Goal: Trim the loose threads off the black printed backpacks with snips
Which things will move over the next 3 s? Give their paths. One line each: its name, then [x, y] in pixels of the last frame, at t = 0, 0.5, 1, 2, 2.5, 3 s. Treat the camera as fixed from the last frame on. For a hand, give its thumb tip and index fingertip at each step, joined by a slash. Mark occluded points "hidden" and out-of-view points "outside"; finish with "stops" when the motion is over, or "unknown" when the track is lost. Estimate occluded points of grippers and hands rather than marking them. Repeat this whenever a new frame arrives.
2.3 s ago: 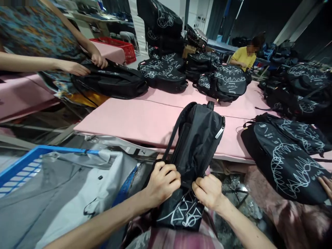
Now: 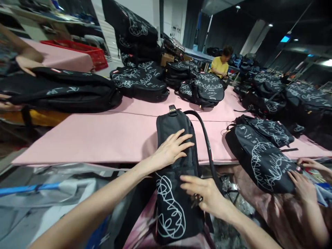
black backpack with white scribble print: [177, 176] [178, 177] [179, 179] [188, 173] [187, 176] [202, 133]
small black thread snips: [196, 201] [187, 188] [200, 195] [201, 218] [194, 189] [244, 186]
left hand: [184, 153]/[193, 147] [182, 168]/[195, 153] [182, 175]/[185, 168] [181, 198]/[185, 201] [188, 133]/[179, 118] [199, 147]/[194, 125]
right hand: [199, 194]/[181, 186] [194, 186]/[183, 181] [188, 197]/[188, 194] [198, 201]/[195, 203] [195, 182]/[194, 187] [232, 176]/[228, 180]

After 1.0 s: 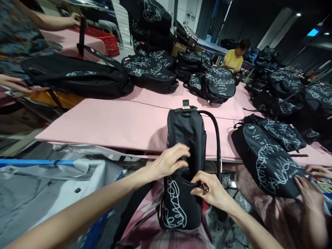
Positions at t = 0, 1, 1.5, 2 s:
black backpack with white scribble print: [184, 169] [193, 165] [193, 168] [215, 127]
small black thread snips: [204, 187] [203, 209] [198, 181] [252, 185]
left hand: [188, 166]/[191, 160] [185, 188]/[188, 191] [198, 126]/[189, 110] [210, 140]/[211, 116]
right hand: [192, 188]/[192, 185] [201, 193]/[198, 194] [199, 175]/[198, 179] [240, 174]/[236, 177]

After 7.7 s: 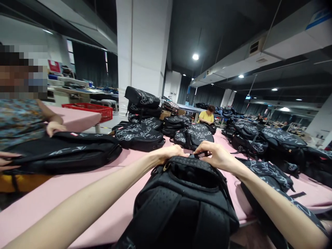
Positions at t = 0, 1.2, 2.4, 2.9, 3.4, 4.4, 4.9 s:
black backpack with white scribble print: [184, 204] [182, 207] [193, 200] [197, 213] [208, 195] [177, 217] [179, 219]
small black thread snips: [203, 154] [207, 156] [227, 174] [242, 190] hidden hidden hidden
right hand: [200, 157]/[194, 155] [208, 157]/[208, 156] [216, 176]/[212, 176] [229, 189]/[226, 189] unknown

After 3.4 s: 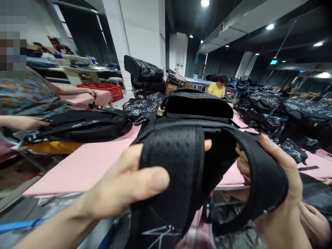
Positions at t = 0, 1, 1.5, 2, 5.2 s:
black backpack with white scribble print: [195, 166] [182, 179] [184, 180] [185, 171] [182, 182]
small black thread snips: hidden hidden hidden [215, 155] [234, 202]
left hand: [175, 164]/[198, 142] [173, 165]/[176, 170] [169, 163]/[173, 165] [186, 131]/[186, 129] [146, 199]/[142, 199]

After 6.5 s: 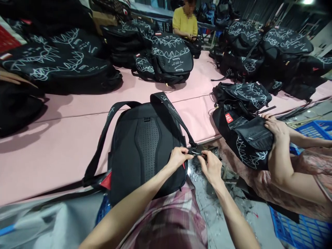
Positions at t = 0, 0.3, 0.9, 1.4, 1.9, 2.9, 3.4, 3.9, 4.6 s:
black backpack with white scribble print: [147, 151] [148, 149] [147, 151] [148, 150] [146, 151] [146, 149] [148, 149] [148, 149] [157, 145]
small black thread snips: [198, 154] [196, 156] [195, 156] [197, 155] [198, 155] [199, 142] [211, 157] [196, 179] [205, 170]
left hand: [193, 156]/[190, 158] [192, 157]/[190, 158] [192, 157]/[189, 158] [192, 158]/[189, 158] [192, 158]/[190, 158] [191, 152]/[191, 154] [119, 192]/[117, 186] [133, 196]/[134, 189] [141, 197]/[140, 182]
right hand: [201, 156]/[202, 154] [197, 157]/[199, 157] [199, 155]/[198, 156] [197, 157]/[198, 156] [201, 156]/[199, 157] [193, 144]/[198, 149] [200, 158]/[199, 158] [190, 175]/[191, 176] [201, 169]/[200, 170]

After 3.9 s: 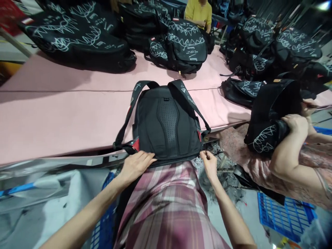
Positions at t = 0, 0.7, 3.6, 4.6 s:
black backpack with white scribble print: [167, 124] [174, 123] [154, 142] [156, 140]
small black thread snips: [206, 154] [214, 148] [160, 122] [164, 120]
right hand: [202, 151]/[201, 152] [211, 147]/[209, 149] [167, 116]/[163, 119] [165, 124]/[165, 118]

